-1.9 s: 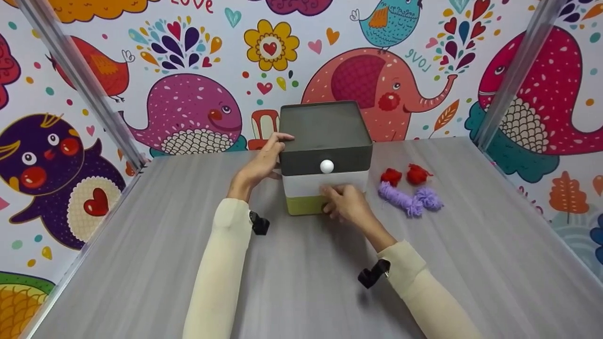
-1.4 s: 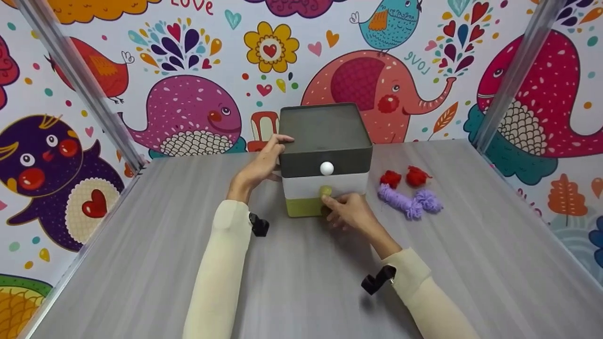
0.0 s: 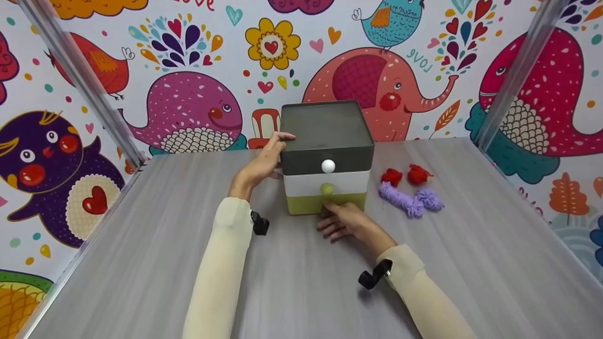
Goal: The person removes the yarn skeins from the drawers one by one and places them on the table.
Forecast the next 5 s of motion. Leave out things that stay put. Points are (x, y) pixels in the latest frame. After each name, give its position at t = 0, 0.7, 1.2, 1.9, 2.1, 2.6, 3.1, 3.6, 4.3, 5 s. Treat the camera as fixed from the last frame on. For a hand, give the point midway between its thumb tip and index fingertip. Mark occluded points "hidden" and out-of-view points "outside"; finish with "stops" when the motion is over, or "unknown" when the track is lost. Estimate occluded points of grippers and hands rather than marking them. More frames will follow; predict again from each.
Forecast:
olive green drawer: (326, 203) (325, 206) (327, 210) (328, 218) (329, 221) (329, 227) (331, 232) stops
right hand: (322, 214) (321, 218) (322, 227) (325, 247) (327, 252) (329, 270) (334, 282) (336, 283) (329, 262) (317, 246)

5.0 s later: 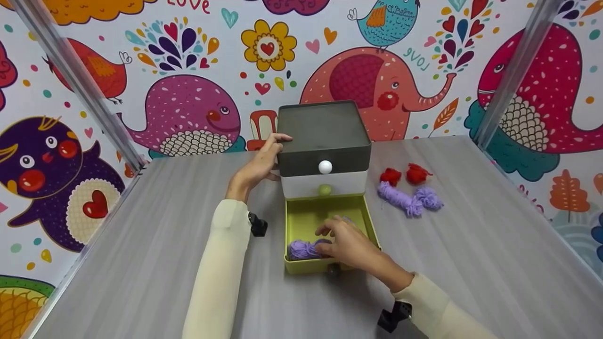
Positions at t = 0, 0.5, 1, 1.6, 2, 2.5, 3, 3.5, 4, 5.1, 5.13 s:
purple yarn skein: (310, 250) (310, 248) (311, 248) (313, 247) (318, 238) (340, 221) (364, 206) (391, 193) (406, 187) (449, 185) (450, 186)
right hand: (316, 247) (311, 250) (313, 252) (315, 252) (321, 242) (347, 224) (369, 209) (395, 196) (408, 192) (453, 191) (454, 191)

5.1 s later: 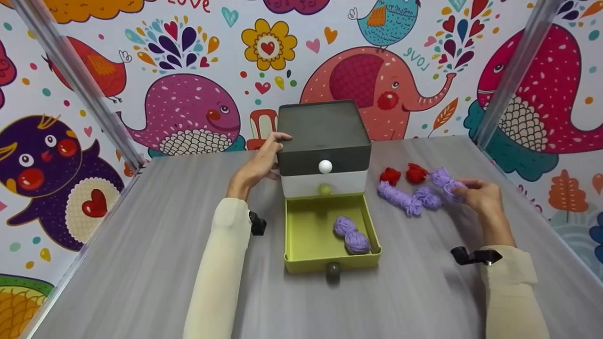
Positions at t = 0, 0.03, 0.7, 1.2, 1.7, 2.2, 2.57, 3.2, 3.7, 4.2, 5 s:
purple yarn skein: (449, 185) (449, 185) (459, 188) stops
right hand: (453, 191) (454, 190) (467, 193) (468, 194) (463, 188) (446, 179) (437, 170) (402, 177) (374, 191) (351, 207) (343, 224)

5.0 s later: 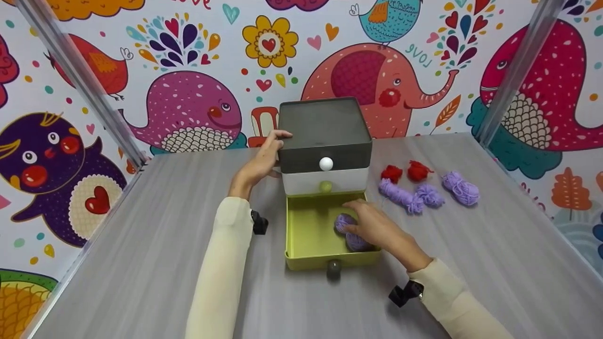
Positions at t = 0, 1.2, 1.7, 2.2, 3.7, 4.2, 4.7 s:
purple yarn skein: (351, 233) (345, 235) (348, 225) (369, 208) (453, 164) (472, 169) (489, 174)
right hand: (344, 221) (344, 242) (348, 231) (370, 215) (458, 173) unknown

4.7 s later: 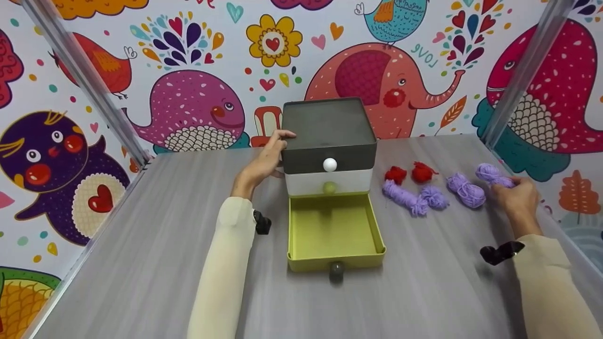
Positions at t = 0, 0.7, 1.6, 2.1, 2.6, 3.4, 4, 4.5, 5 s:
purple yarn skein: (496, 177) hidden (499, 192) stops

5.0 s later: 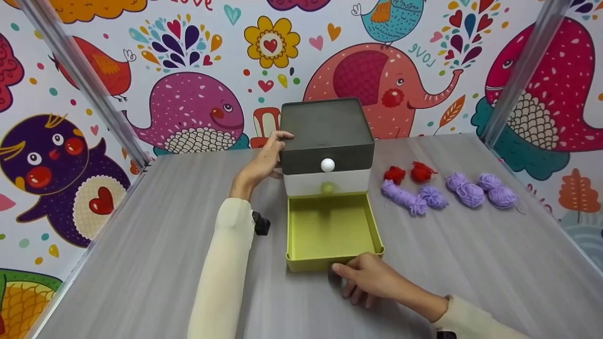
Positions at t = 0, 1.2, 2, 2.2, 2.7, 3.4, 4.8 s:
olive green drawer: (333, 233) (333, 231) (331, 224) (331, 221) (331, 216) (328, 210) hidden
right hand: (337, 280) (335, 279) (331, 265) (331, 257) (331, 245) (327, 234) unknown

